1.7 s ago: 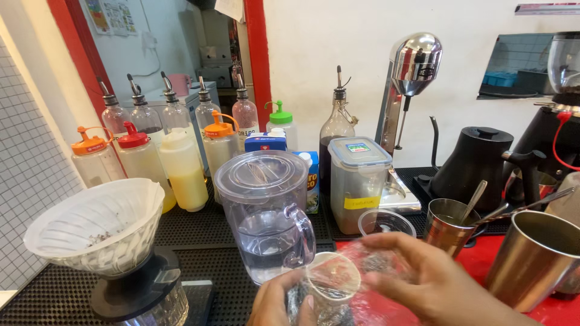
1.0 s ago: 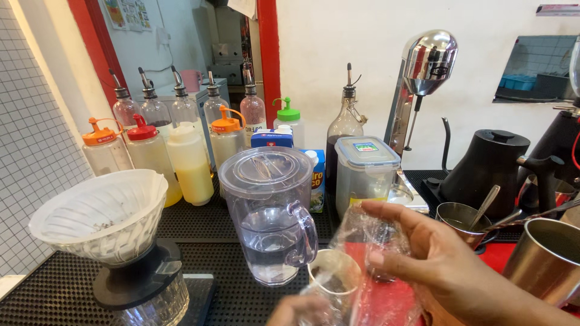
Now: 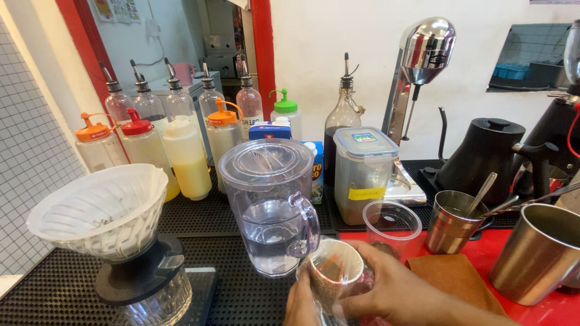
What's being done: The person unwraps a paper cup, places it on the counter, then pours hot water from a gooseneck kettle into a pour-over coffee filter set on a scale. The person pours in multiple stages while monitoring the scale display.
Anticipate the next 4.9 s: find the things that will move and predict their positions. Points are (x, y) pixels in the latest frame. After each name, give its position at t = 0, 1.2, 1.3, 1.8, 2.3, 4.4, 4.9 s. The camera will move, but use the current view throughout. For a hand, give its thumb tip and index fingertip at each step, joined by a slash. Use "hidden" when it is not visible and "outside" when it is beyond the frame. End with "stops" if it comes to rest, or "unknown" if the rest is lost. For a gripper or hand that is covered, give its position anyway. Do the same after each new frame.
printed paper cup: (335, 274) outside outside outside outside (292, 325) (329, 315)
clear plastic wrap: (333, 276) (411, 307) (410, 309) (410, 316) (411, 314) (294, 323) (336, 321)
left hand: (301, 266)/(318, 263) outside/(384, 286) outside/(384, 289) outside/(392, 309) (368, 320)/(367, 295) outside/(325, 290) outside/(357, 307)
right hand: (337, 310)/(325, 255) outside/(443, 308) outside/(438, 309) outside/(410, 308) (438, 317)/(425, 298) outside/(399, 305) (388, 308)/(399, 314)

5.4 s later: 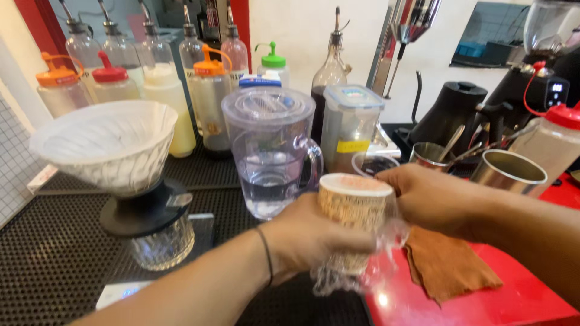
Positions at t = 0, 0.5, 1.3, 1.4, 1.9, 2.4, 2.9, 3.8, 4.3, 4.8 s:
printed paper cup: (353, 216) (332, 223) (505, 317) outside hidden hidden hidden hidden hidden hidden
clear plastic wrap: (367, 254) (344, 265) outside outside hidden hidden hidden hidden hidden hidden
thin rubber band: hidden hidden (579, 225) outside hidden hidden hidden hidden hidden hidden
left hand: (373, 246)/(378, 218) (354, 253)/(363, 221) outside/(556, 310) outside unknown
right hand: (371, 215)/(359, 212) (389, 188)/(373, 195) outside/(532, 166) outside unknown

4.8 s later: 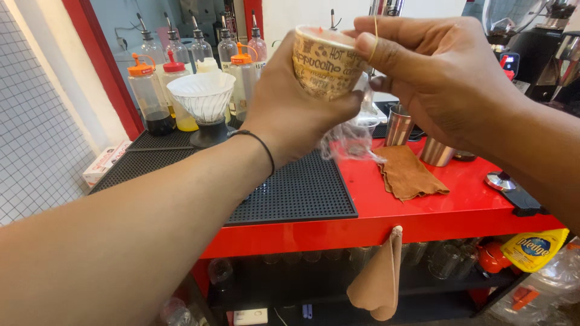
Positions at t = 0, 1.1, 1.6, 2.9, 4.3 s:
printed paper cup: (328, 67) (350, 69) (371, 63) (328, 118) (338, 95)
clear plastic wrap: (349, 131) (360, 138) (370, 134) (334, 168) (345, 146)
thin rubber band: (374, 41) (340, 62) (365, 49) (332, 111) (339, 73)
left hand: (361, 97)/(335, 48) (394, 84)/(365, 79) (411, 97)/(392, 71) (357, 145)/(352, 137) (362, 123)/(361, 117)
right hand: (369, 41)/(345, 37) (383, 56)/(355, 68) (378, 53)/(339, 70) (356, 113)/(358, 103) (429, 11)/(414, 45)

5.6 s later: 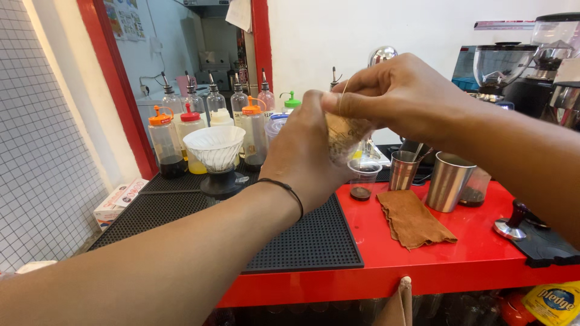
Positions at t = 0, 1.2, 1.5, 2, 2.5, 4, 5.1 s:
printed paper cup: (344, 131) (371, 167) (382, 177) (370, 199) (362, 201) (364, 205) (330, 206)
clear plastic wrap: (352, 149) (374, 178) (379, 182) (367, 204) (362, 208) (369, 220) hidden
left hand: (353, 167)/(329, 105) (407, 189)/(370, 163) (372, 156)/(387, 172) (365, 183)/(370, 189) (352, 183)/(352, 189) (354, 182)/(347, 167) (411, 178)/(408, 185)
right hand: (331, 105)/(339, 106) (384, 158)/(367, 164) (399, 192)/(385, 170) (383, 208)/(377, 190) (361, 204)/(362, 195) (361, 196)/(364, 177) (408, 183)/(425, 203)

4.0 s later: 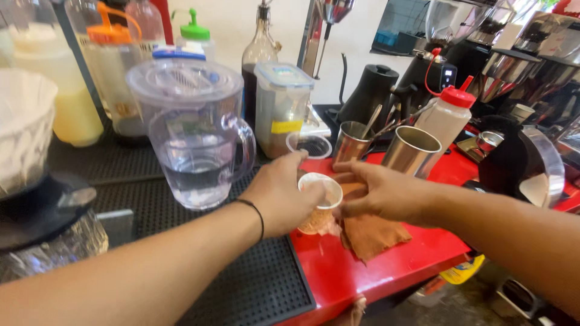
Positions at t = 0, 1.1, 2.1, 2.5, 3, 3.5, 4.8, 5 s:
printed paper cup: (319, 205) (271, 207) stops
clear plastic wrap: (321, 220) hidden (336, 244) stops
black gooseneck kettle: (370, 98) (370, 98) (370, 98) (370, 98) (396, 87) (382, 97) (397, 87) (438, 65)
left hand: (322, 186)/(305, 156) (430, 194)/(417, 201) outside/(453, 25) (420, 43)/(416, 49) (412, 37)/(406, 45) (412, 45)/(405, 54) (430, 8)/(412, 33) outside/(428, 3)
right hand: (333, 211)/(328, 169) (416, 198)/(433, 225) outside (418, 98)/(409, 97) (397, 82)/(387, 102) (380, 103)/(375, 104) (396, 87)/(392, 87) (432, 50)/(430, 72)

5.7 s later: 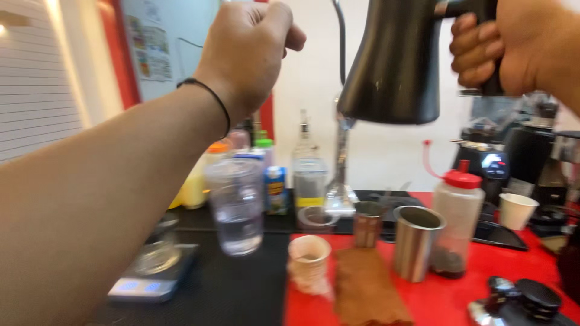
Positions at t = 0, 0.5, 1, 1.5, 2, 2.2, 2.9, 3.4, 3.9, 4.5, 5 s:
black gooseneck kettle: (394, 59) (146, 227) (13, 245) outside outside outside outside outside outside outside outside
left hand: (288, 14)/(298, 50) (83, 123)/(111, 141) (46, 113)/(90, 135) (15, 143)/(71, 161) outside/(50, 165) outside/(47, 164) (14, 157)/(55, 148) (19, 150)/(59, 147) (13, 150)/(49, 147) (13, 146)/(48, 151) (5, 154)/(46, 157)
right hand: outside/(480, 26) (256, 132)/(262, 186) (126, 116)/(140, 173) (126, 137)/(124, 194) (115, 137)/(108, 198) (118, 139)/(108, 199) (130, 133)/(133, 185) (151, 133)/(153, 173) (136, 132)/(142, 170) (121, 126)/(128, 161) (128, 130)/(136, 163)

